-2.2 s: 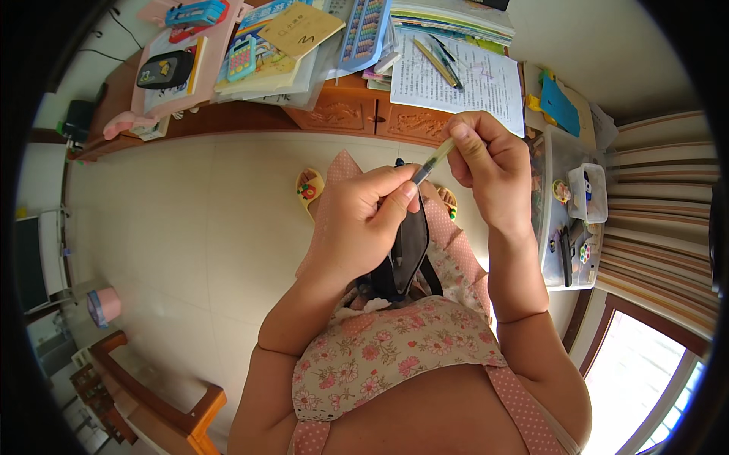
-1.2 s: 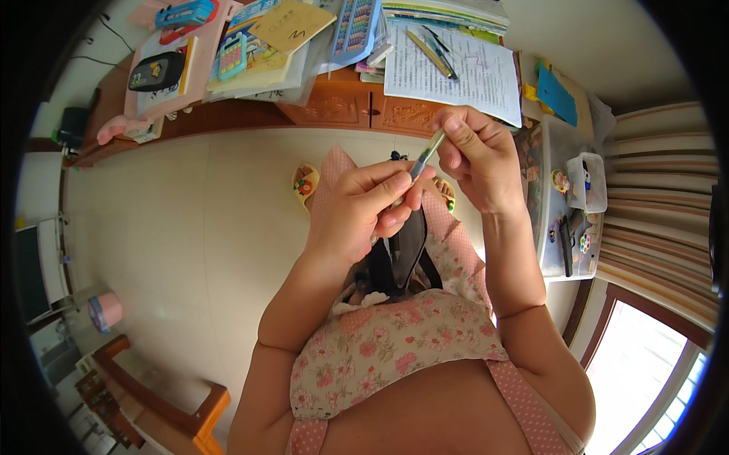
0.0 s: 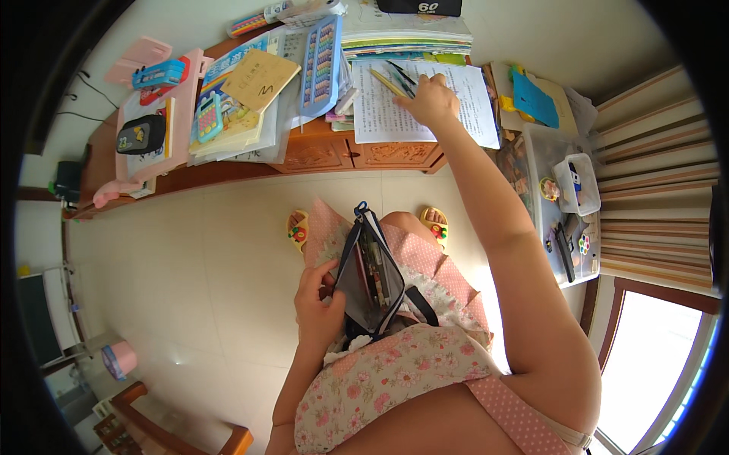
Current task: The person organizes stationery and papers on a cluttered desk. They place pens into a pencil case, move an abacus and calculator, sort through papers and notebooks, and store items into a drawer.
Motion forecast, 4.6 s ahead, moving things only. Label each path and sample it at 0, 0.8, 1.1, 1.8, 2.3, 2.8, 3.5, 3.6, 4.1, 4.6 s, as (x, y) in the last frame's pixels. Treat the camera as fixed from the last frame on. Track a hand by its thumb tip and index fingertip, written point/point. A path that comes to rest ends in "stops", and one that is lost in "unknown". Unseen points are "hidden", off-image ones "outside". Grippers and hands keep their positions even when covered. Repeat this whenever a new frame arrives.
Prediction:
bunch of gold and dark pens: (394, 82) (423, 94) (400, 269) (366, 265) (366, 265) (366, 265) (366, 265) (366, 265) (366, 265) hidden
small white eraser: (346, 100) (346, 100) (346, 100) (346, 100) (353, 106) (377, 137) (376, 301) stops
yellow glue stick: hidden hidden hidden hidden hidden hidden hidden hidden (390, 217) (393, 281)
left hand: (335, 290)/(336, 265) (343, 282)/(342, 258) (353, 279)/(353, 255) (344, 284)/(344, 263) (341, 285)/(341, 263) (346, 280)/(344, 260) (347, 280)/(347, 259) (348, 281)/(347, 259) (351, 277)/(350, 256) (329, 184)/(303, 160)
right hand: (400, 99)/(424, 91) (411, 100)/(419, 103) (395, 283)/(397, 289) (377, 144)/(385, 134) (346, 119)/(360, 96) (366, 162)/(372, 134) (348, 99)/(346, 83) (350, 96)/(348, 88) (419, 225)/(400, 213) (402, 213)/(400, 214)

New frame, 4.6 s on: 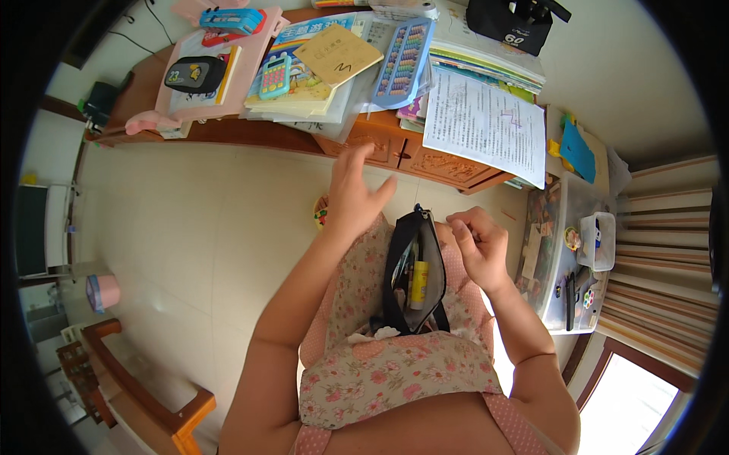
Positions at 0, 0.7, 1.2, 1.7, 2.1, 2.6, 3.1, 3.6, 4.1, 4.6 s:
blue abacus: (403, 63) (356, 41) (328, 55) (326, 61) (326, 61) (324, 57) (329, 40) (305, 53) (302, 52) (298, 52)
stack of notebooks and folders: (313, 80) (313, 80) (313, 80) (313, 80) (317, 77) (319, 72) (316, 56) (305, 65) (300, 75) (299, 76)
teal toy calculator: (275, 76) (275, 76) (275, 76) (275, 76) (275, 76) (274, 74) (274, 71) (270, 71) (265, 71) (260, 72)
left hand: (388, 177)/(370, 145) (335, 34)/(330, 47) (344, 92)/(343, 73) (358, 115)/(362, 103) (362, 111)/(357, 98) (345, 102)/(352, 87) (329, 81)/(336, 78) (333, 98)/(344, 93) (317, 114)/(287, 124) (303, 107)/(292, 97)
right hand: (456, 224)/(452, 224) (478, 219)/(470, 223) (466, 222)/(459, 226) (459, 226)/(453, 230) (451, 230)/(448, 232) (453, 232)/(450, 234) (455, 230)/(450, 233) (447, 216)/(443, 219) (430, 206)/(426, 209) (428, 207)/(425, 210)

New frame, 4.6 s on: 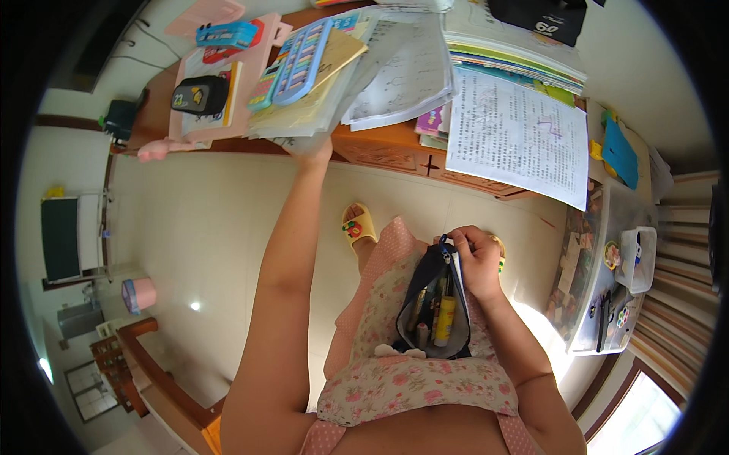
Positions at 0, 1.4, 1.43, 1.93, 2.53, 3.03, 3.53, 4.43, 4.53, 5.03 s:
thin white pen refill: hidden (539, 117) (542, 116) (574, 145) (586, 147) (503, 221) (502, 228) (382, 255) (376, 252) hidden
left hand: (317, 119)/(305, 108) (484, 176)/(480, 130) (482, 175)/(478, 129) (473, 173)/(471, 130) (478, 175)/(472, 130) (460, 236)/(457, 233) (465, 258)/(466, 265) (357, 288)/(366, 286) (351, 288)/(361, 285) (392, 301)/(401, 296)
right hand: (454, 234)/(451, 235) (518, 119)/(513, 119) (519, 119)/(515, 119) (549, 147)/(547, 148) (556, 147)/(551, 146) (483, 222)/(470, 224) (566, 243)/(531, 224) (545, 264)/(546, 257) (576, 274)/(578, 269) (599, 266)/(599, 249)

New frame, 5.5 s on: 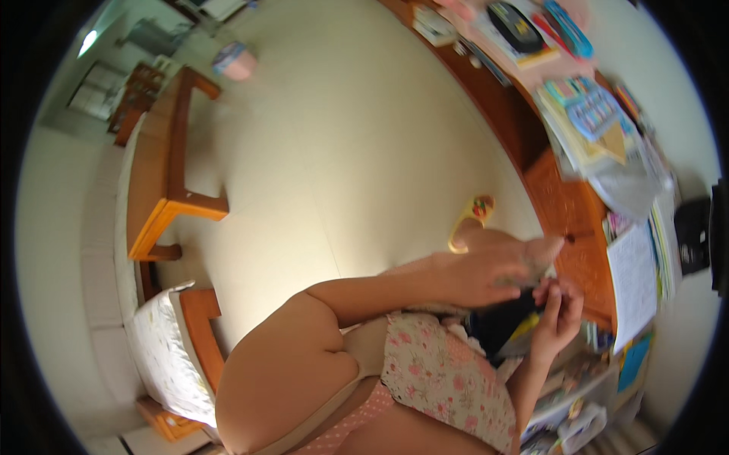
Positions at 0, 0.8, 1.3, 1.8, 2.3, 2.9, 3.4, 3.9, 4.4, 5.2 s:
dark navy zip pencil case: (503, 321) (524, 320) (523, 315) (501, 309) (500, 308) (500, 300) (518, 275) (541, 225) (524, 209) (444, 195)
left hand: (515, 295)/(525, 274) (500, 351)/(518, 330) (537, 314)/(557, 279) (513, 307)/(533, 286) (523, 274)/(552, 263) (531, 237)/(533, 240) (536, 221)/(540, 222) (534, 238)/(552, 239) (538, 216)/(550, 212) (452, 185)/(466, 199)
right hand: (561, 290)/(563, 279) (528, 326)/(553, 314) (573, 331)/(586, 315) (564, 315)/(565, 303) (541, 290)/(543, 284) (522, 318)/(528, 311) (520, 327)/(528, 320) (563, 286)/(567, 283) (537, 255)/(542, 244) (558, 269)/(559, 268)

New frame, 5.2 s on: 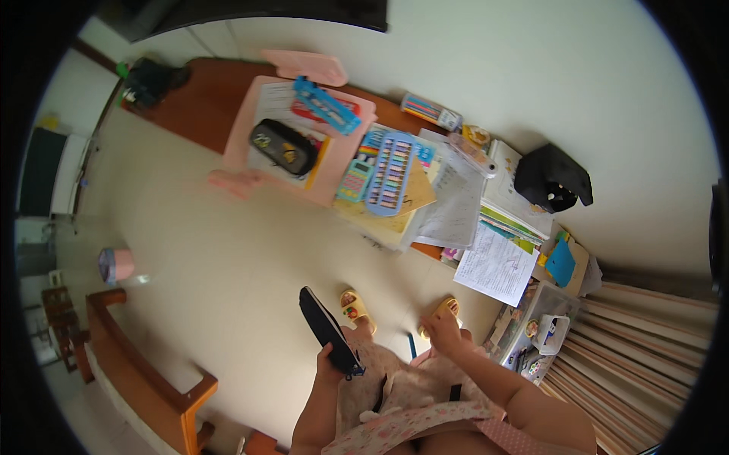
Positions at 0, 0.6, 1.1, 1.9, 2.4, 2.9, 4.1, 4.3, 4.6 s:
dark navy zip pencil case: (329, 331) (172, 415) (128, 403) (101, 370) (84, 310) (211, 286) (379, 151) (383, 150) (418, 141)
left hand: (328, 343)/(341, 331) (210, 407)/(217, 394) (156, 406)/(155, 390) (121, 376)/(126, 364) (123, 331)/(133, 317) (241, 311)/(254, 291) (346, 175)/(339, 170) (336, 174)/(329, 166) (356, 184)/(350, 178)
right hand: (421, 324)/(422, 320) (161, 280)/(164, 277) unknown

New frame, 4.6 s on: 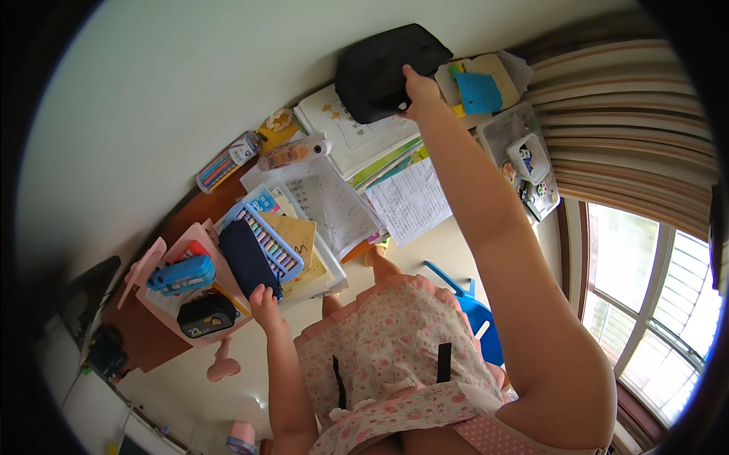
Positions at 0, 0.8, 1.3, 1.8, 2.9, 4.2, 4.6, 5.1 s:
black marker bag: (390, 73) (388, 75) (391, 73) (384, 115) (379, 112) (379, 112) (380, 112) (372, 115)
left hand: (267, 288)/(261, 284) (331, 237)/(328, 235) (338, 241)/(337, 238) (358, 205)/(350, 198) (318, 95)/(336, 99) (309, 98)/(337, 97) (324, 106)/(342, 108) (337, 113)/(352, 115)
right hand: (404, 65)/(405, 83) (399, 89)/(399, 91) (399, 82)/(406, 102) (401, 133)/(408, 149) (433, 129)/(432, 122) (402, 128)/(391, 119) (408, 153)/(403, 148) (382, 140)/(380, 136)

